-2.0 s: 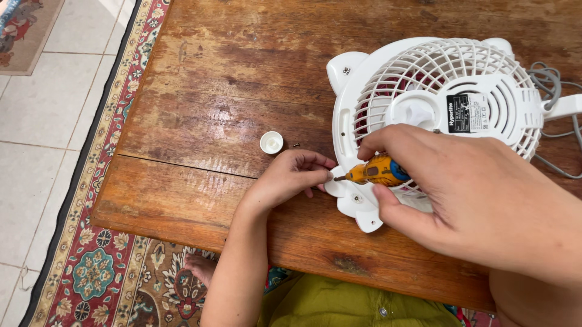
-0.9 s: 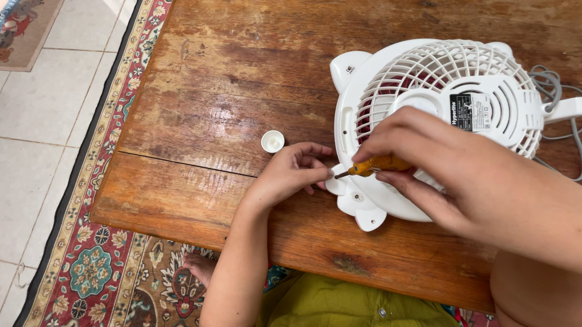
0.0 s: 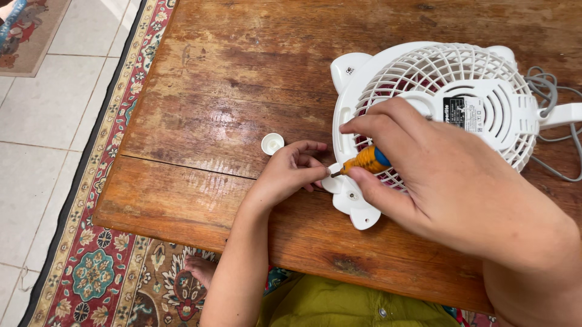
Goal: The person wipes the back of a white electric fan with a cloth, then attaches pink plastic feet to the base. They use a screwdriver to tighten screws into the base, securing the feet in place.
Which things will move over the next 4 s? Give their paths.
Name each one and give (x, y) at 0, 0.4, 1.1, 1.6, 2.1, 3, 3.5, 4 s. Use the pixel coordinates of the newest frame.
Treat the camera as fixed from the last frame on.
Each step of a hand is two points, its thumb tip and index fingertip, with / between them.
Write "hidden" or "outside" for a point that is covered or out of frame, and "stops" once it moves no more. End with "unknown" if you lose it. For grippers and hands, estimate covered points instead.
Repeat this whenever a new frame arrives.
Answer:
orange screwdriver with blue cap: (364, 161) (362, 164) (363, 160) (368, 149) (430, 132) (420, 133) (426, 129) (427, 116)
small dark screw: (294, 146) (294, 146) (294, 146) (294, 146) (294, 146) (294, 146) (303, 141) (315, 134)
left hand: (327, 171)/(326, 148) (325, 169)/(325, 147) (325, 170)/(324, 146) (324, 164)/(329, 148) (327, 160)/(335, 160) (278, 142)/(276, 133) (301, 139)/(300, 131) (309, 144)/(312, 130)
right hand: (356, 179)/(362, 137) (348, 183)/(377, 156) (361, 182)/(349, 139) (344, 165)/(379, 132) (399, 143)/(442, 99) (389, 142)/(427, 104) (400, 133)/(440, 96) (412, 120)/(455, 86)

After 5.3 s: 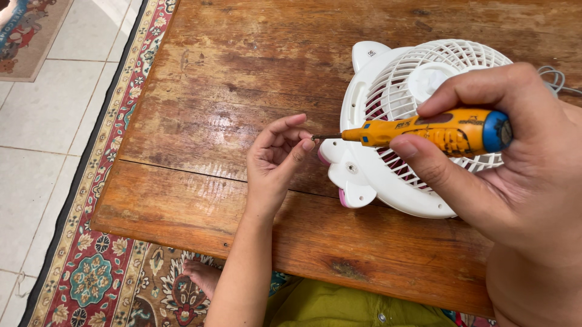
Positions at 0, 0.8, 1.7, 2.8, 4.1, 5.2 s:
orange screwdriver with blue cap: (424, 134) (429, 135) (427, 138) (440, 117) (471, 190) (434, 195)
small dark screw: (314, 138) (321, 150) (321, 149) (325, 146) (365, 200) (355, 202)
left hand: (309, 143)/(302, 117) (315, 150)/(312, 123) (318, 149)/(311, 117) (307, 140)/(312, 119) (340, 199)/(337, 180) (347, 200)/(340, 174)
right hand: (403, 134)/(440, 101) (428, 153)/(441, 106) (437, 158)/(429, 119) (440, 136)/(454, 79) (491, 203)/(476, 161) (447, 207)/(444, 168)

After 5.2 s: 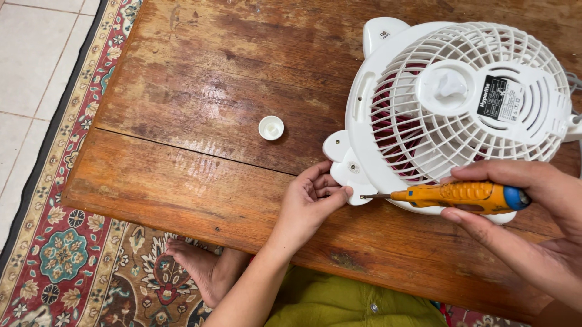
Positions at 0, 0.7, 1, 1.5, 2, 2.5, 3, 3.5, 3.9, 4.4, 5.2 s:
orange screwdriver with blue cap: (452, 195) (424, 207) (424, 212) (418, 224) (416, 214) (416, 214) (417, 217) (413, 218) (415, 200) (419, 200) (420, 191)
right hand: (464, 209)/(468, 166) (440, 233)/(421, 188) (445, 241)/(419, 198) (468, 264)/(420, 228) (462, 258)/(427, 212) (453, 253)/(429, 212) (472, 261)/(429, 223) (467, 260)/(423, 223) (418, 230)/(410, 172) (419, 226)/(419, 170) (442, 222)/(439, 156)

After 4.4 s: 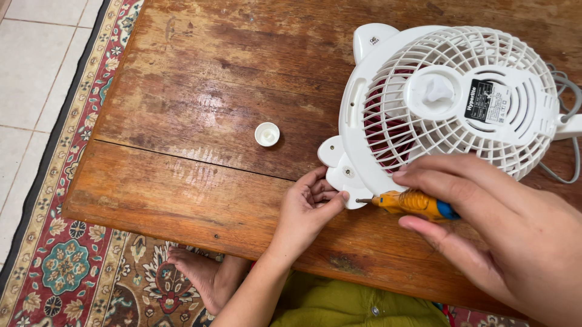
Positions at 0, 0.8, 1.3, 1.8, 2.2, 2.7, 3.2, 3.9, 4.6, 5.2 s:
orange screwdriver with blue cap: (411, 203) (412, 194) (399, 194) (414, 189) (413, 183) (410, 207) (415, 187) (414, 193) (410, 191) (409, 201)
left hand: (345, 195)/(337, 169) (344, 195)/(338, 169) (343, 195)/(339, 169) (343, 195)/(337, 169) (342, 193)/(324, 159) (352, 210)/(311, 145) (358, 212)/(314, 147) stops
right hand: (412, 229)/(410, 174) (435, 224)/(429, 160) (449, 234)/(400, 188) (427, 211)/(418, 167) (438, 198)/(427, 148) (421, 224)/(415, 174) (445, 207)/(425, 132) (440, 210)/(409, 152) (420, 215)/(420, 176) (415, 221)/(403, 177)

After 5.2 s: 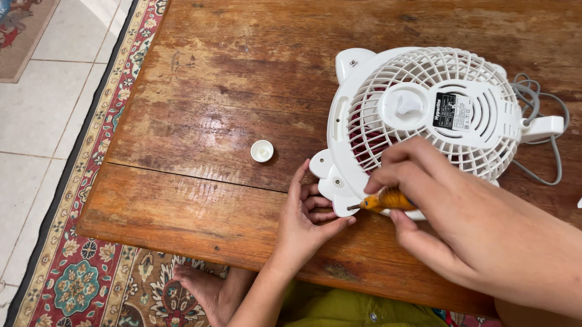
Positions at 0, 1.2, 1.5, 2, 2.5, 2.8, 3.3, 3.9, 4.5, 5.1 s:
orange screwdriver with blue cap: (386, 201) (382, 196) (384, 214) (376, 205) (386, 207) (382, 196) (388, 192) (391, 197) (367, 198) (388, 180)
right hand: (391, 218)/(379, 180) (408, 225)/(386, 171) (398, 239)/(411, 204) (398, 227)/(384, 200) (399, 235)/(405, 196) (383, 203)/(395, 179) (396, 216)/(397, 176) (402, 216)/(380, 188) (353, 214)/(369, 187) (379, 190)/(386, 142)

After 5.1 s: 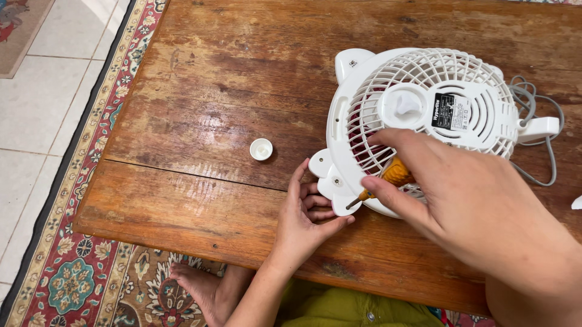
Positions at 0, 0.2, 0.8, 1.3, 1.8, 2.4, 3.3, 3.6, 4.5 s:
orange screwdriver with blue cap: (387, 177) (392, 190) (381, 185) (383, 181) (366, 172) (375, 128) (363, 139) (360, 140) (352, 152)
right hand: (378, 187)/(385, 140) (403, 209)/(387, 155) (374, 203)/(378, 158) (376, 196)/(387, 157) (351, 191)/(364, 145) (375, 148)/(389, 94) (362, 160)/(362, 102) (359, 162)/(358, 104) (341, 169)/(357, 136)

